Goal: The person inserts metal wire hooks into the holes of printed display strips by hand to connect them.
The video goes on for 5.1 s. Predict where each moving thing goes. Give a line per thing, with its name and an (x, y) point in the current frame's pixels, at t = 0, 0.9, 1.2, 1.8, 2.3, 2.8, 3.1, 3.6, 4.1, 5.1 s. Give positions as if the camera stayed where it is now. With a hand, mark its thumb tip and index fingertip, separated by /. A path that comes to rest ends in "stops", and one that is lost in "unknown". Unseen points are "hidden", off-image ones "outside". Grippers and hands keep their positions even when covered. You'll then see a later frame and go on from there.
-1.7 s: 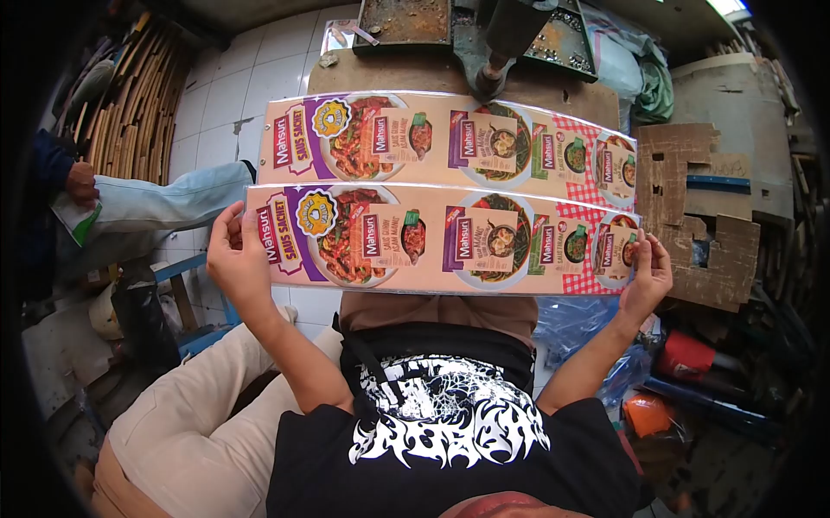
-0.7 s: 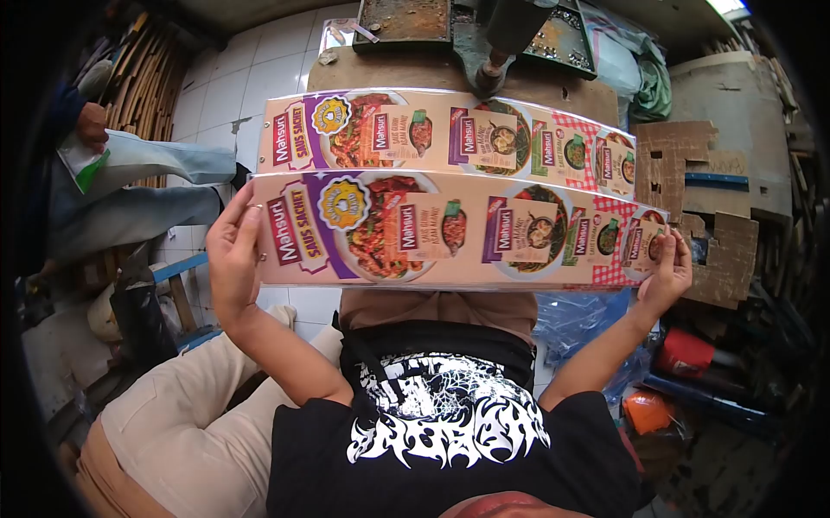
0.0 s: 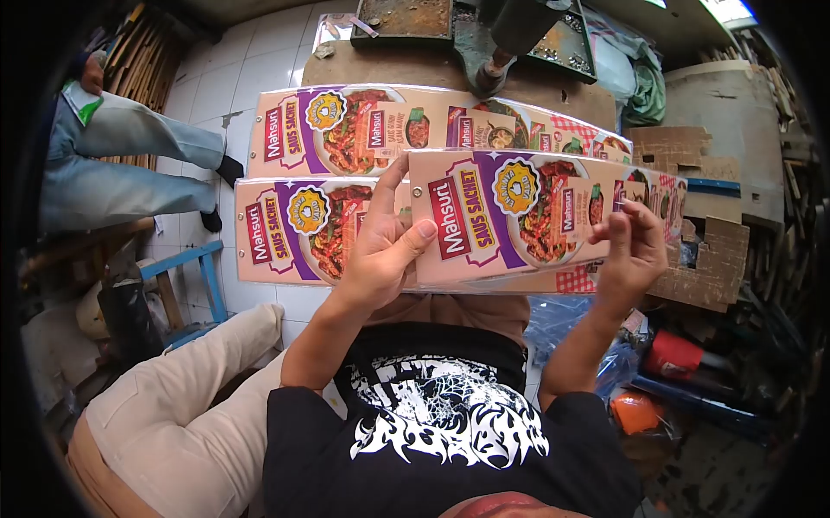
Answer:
printed Mahsuri display strip with grey back: (560, 218) (548, 187) (552, 193) (556, 198) (554, 199) (554, 199) (556, 197) (560, 194) stops
small metal wire hook: hidden (475, 186) (473, 191) (469, 200) (469, 199) (467, 199) (469, 198) (483, 190) (488, 174) (491, 174)
left hand: (429, 219)/(404, 157) (419, 205)/(416, 162) (411, 198)/(419, 166) (417, 195)/(417, 174) (422, 199)/(417, 174) (424, 203)/(417, 173) (410, 195)/(409, 177) (399, 200)/(409, 177) (429, 229)/(413, 164) (380, 192)/(412, 170)
right hand: (615, 214)/(624, 201) (458, 191)/(468, 177) (456, 199)/(465, 179) (452, 208)/(463, 191) (451, 206)/(463, 189) (450, 206)/(461, 189) (452, 205)/(464, 188) (464, 193)/(472, 177) (470, 181)/(475, 164) (471, 184)/(478, 164)

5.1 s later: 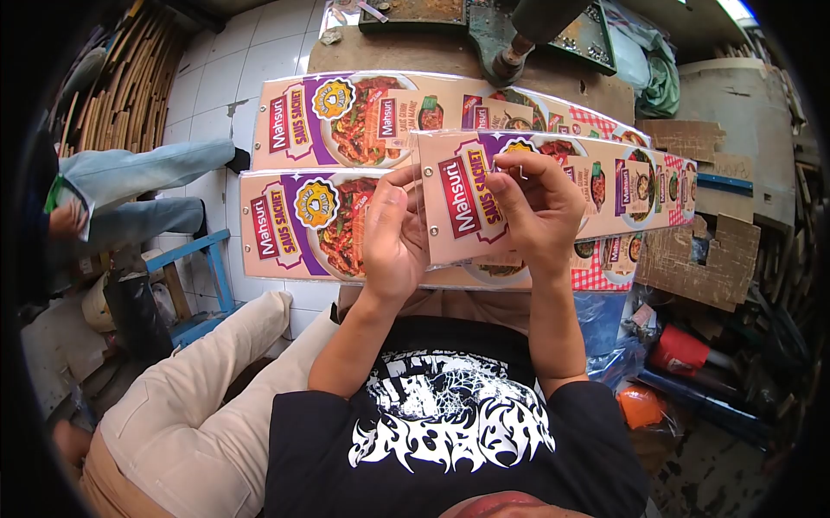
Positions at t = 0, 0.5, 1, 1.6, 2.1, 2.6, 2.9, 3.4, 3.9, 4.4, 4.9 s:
printed Mahsuri display strip with grey back: (589, 190) (580, 188) (568, 180) (559, 176) (558, 182) (570, 183) (571, 189) (569, 190) (571, 189) (570, 183) (575, 178)
small metal wire hook: (511, 170) (493, 202) (452, 191) (440, 185) (431, 191) (457, 186) (449, 189) (437, 193) (444, 187) (460, 190) (486, 182)
left hand: (393, 186)/(426, 162) (437, 206)/(423, 152) (432, 209)/(430, 162) (431, 210)/(426, 159) (427, 218)/(420, 162) (426, 213)/(426, 169) (426, 215)/(427, 183) (425, 216)/(424, 183) (426, 217)/(422, 181) (422, 206)/(416, 187) (392, 188)/(394, 194)
right hand: (490, 179)/(497, 158) (483, 193)/(486, 180) (460, 195)/(465, 179) (449, 193)/(448, 172) (455, 215)/(441, 177) (459, 188)/(457, 171) (454, 193)/(453, 176) (447, 200)/(447, 185) (450, 191)/(448, 176) (463, 193)/(466, 175) (470, 187)/(480, 169)

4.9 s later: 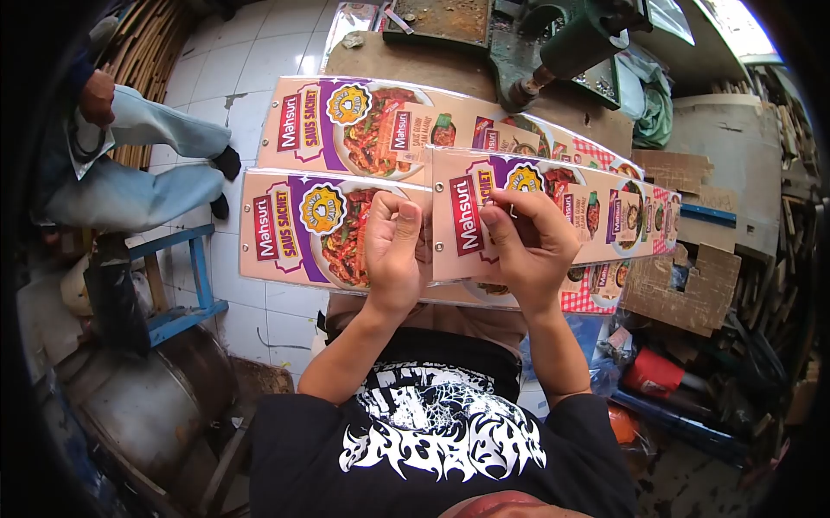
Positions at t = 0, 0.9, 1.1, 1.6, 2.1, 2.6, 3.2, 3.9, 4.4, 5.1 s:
small metal wire hook: (501, 206) (509, 204) (494, 209) (473, 200) (477, 196) (459, 196) (451, 197) (456, 198) stops
left hand: (409, 202)/(409, 209) (416, 213)/(408, 157) (438, 218)/(436, 168) (445, 224)/(443, 172) (445, 229)/(445, 175) (446, 232)/(443, 177) (442, 236)/(437, 177) (444, 239)/(442, 178) stops
right hand: (485, 210)/(497, 193) (492, 208)/(500, 193) (481, 214)/(493, 197) (476, 212)/(476, 191) (484, 205)/(487, 184) (470, 211)/(473, 192) (475, 213)/(467, 189) (480, 214)/(473, 192) stops

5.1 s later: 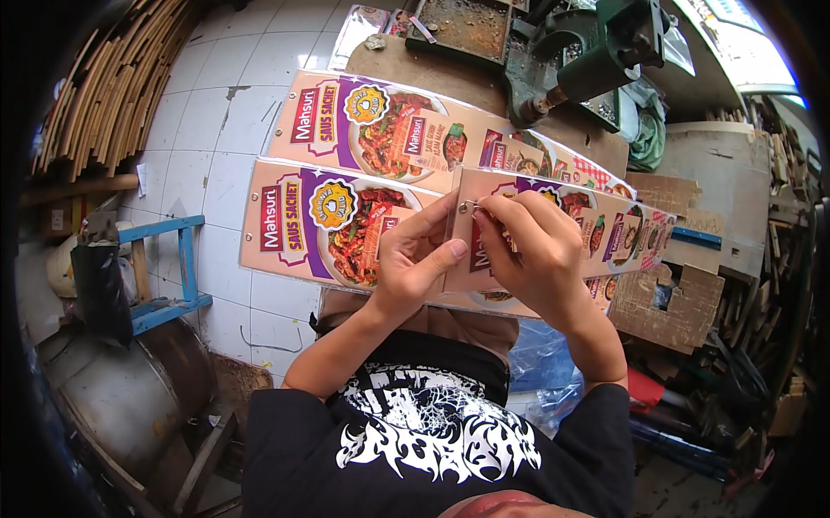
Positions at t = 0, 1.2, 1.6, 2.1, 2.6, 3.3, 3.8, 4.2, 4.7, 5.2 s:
printed Mahsuri display strip with grey back: (591, 231) (580, 227) (580, 236) (591, 247) (589, 254) (582, 244) (573, 234) (557, 245) (558, 235) (576, 234)
small metal wire hook: (476, 207) (496, 248) (480, 244) (471, 248) (463, 261) (504, 249) (517, 250) (488, 228) stops
left hand: (458, 246)/(458, 189) (458, 226)/(458, 181) (455, 260)/(448, 200) (452, 260)/(455, 212) (453, 267)/(458, 226) (446, 262)/(456, 232) (443, 245)/(455, 241) (392, 249)/(395, 247) (450, 292)/(453, 284) (388, 249)/(391, 237)
right hand: (488, 215)/(491, 203) (494, 252)/(507, 238) (481, 253)/(490, 240) (477, 253)/(486, 246) (471, 277)/(477, 268) (488, 257)/(499, 245) (501, 259)/(507, 242) (487, 238)/(488, 224) stops

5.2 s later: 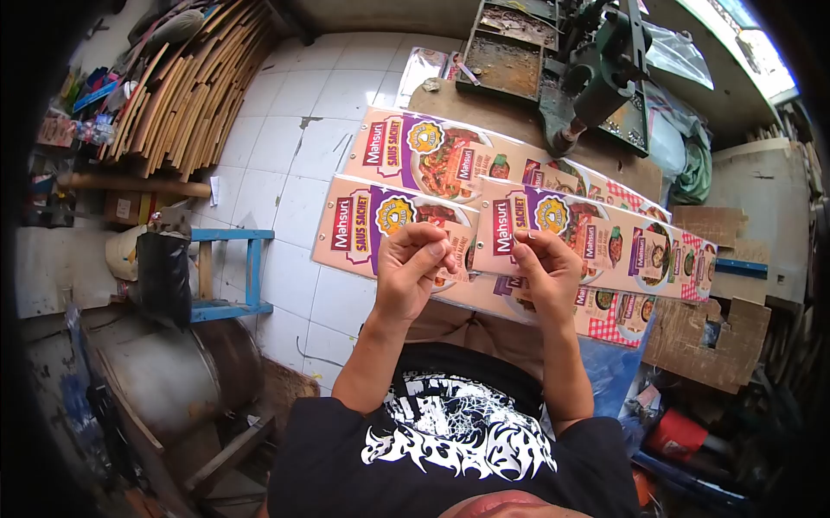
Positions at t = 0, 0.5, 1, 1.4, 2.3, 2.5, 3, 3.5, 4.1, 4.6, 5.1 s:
printed Mahsuri display strip with grey back: (597, 242) (596, 241) (597, 239) (593, 238) (591, 237) (596, 239) (598, 243) (596, 239) (578, 234) (568, 234) (585, 260)
small metal wire hook: (524, 237) (519, 238) (521, 238) (519, 239) (521, 238) (524, 238) (537, 232) (542, 244) (508, 252) (490, 256) hidden
left hand: (435, 246)/(437, 236) (448, 249)/(448, 240) (413, 265)/(406, 258) (378, 265)/(370, 244) (441, 231)/(438, 205) (453, 241)/(449, 208) (458, 230)/(459, 193) (482, 215)/(484, 161) (477, 269)/(483, 205) (480, 266)/(485, 214) (489, 283)/(493, 242)
right hand: (517, 248)/(518, 234) (514, 251)/(514, 237) (513, 251)/(515, 238) (513, 250)/(514, 237) (513, 251)/(514, 238) (517, 249)/(518, 236) (536, 240)/(530, 229) (531, 254)/(533, 238) (506, 260)/(513, 246) (500, 264)/(502, 252) (676, 295)/(676, 289)

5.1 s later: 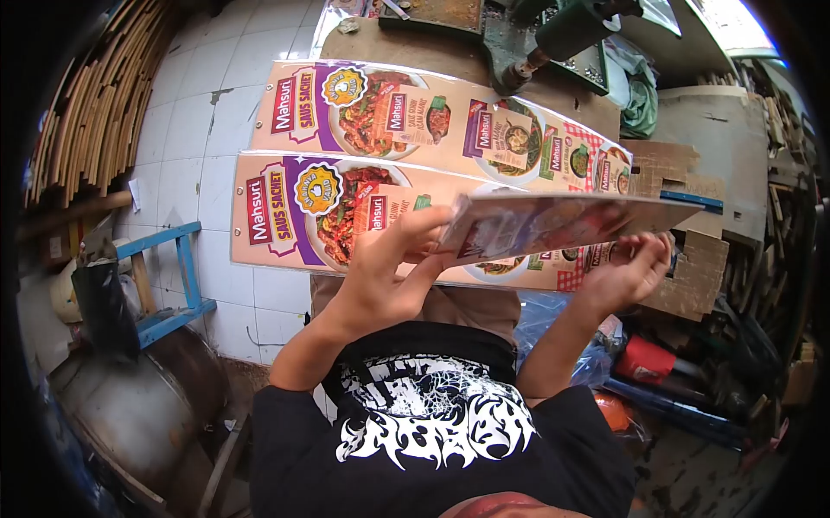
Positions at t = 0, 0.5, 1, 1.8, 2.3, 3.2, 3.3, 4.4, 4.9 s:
printed Mahsuri display strip with grey back: (564, 223) (558, 279) (547, 229) (513, 201) (519, 188) (523, 184) (524, 183) (518, 191) (522, 192)
small metal wire hook: hidden hidden hidden (572, 214) (408, 190) (404, 179) (403, 183) (393, 200) (395, 196)
left hand: (446, 259)/(447, 209) (443, 286)/(457, 282) (401, 228)/(410, 177) (396, 226)/(389, 166) (398, 231)/(390, 166) (398, 232)/(390, 167) (398, 234)/(390, 169) (390, 223)/(388, 168) (391, 223)/(389, 169)
right hand: (654, 248)/(653, 240) (632, 264)/(626, 247) (652, 261)/(648, 249) (571, 213)/(587, 202) (422, 206)/(418, 173) (415, 191)/(415, 167) (415, 193)/(414, 168) (407, 209)/(399, 186) (420, 215)/(398, 177)

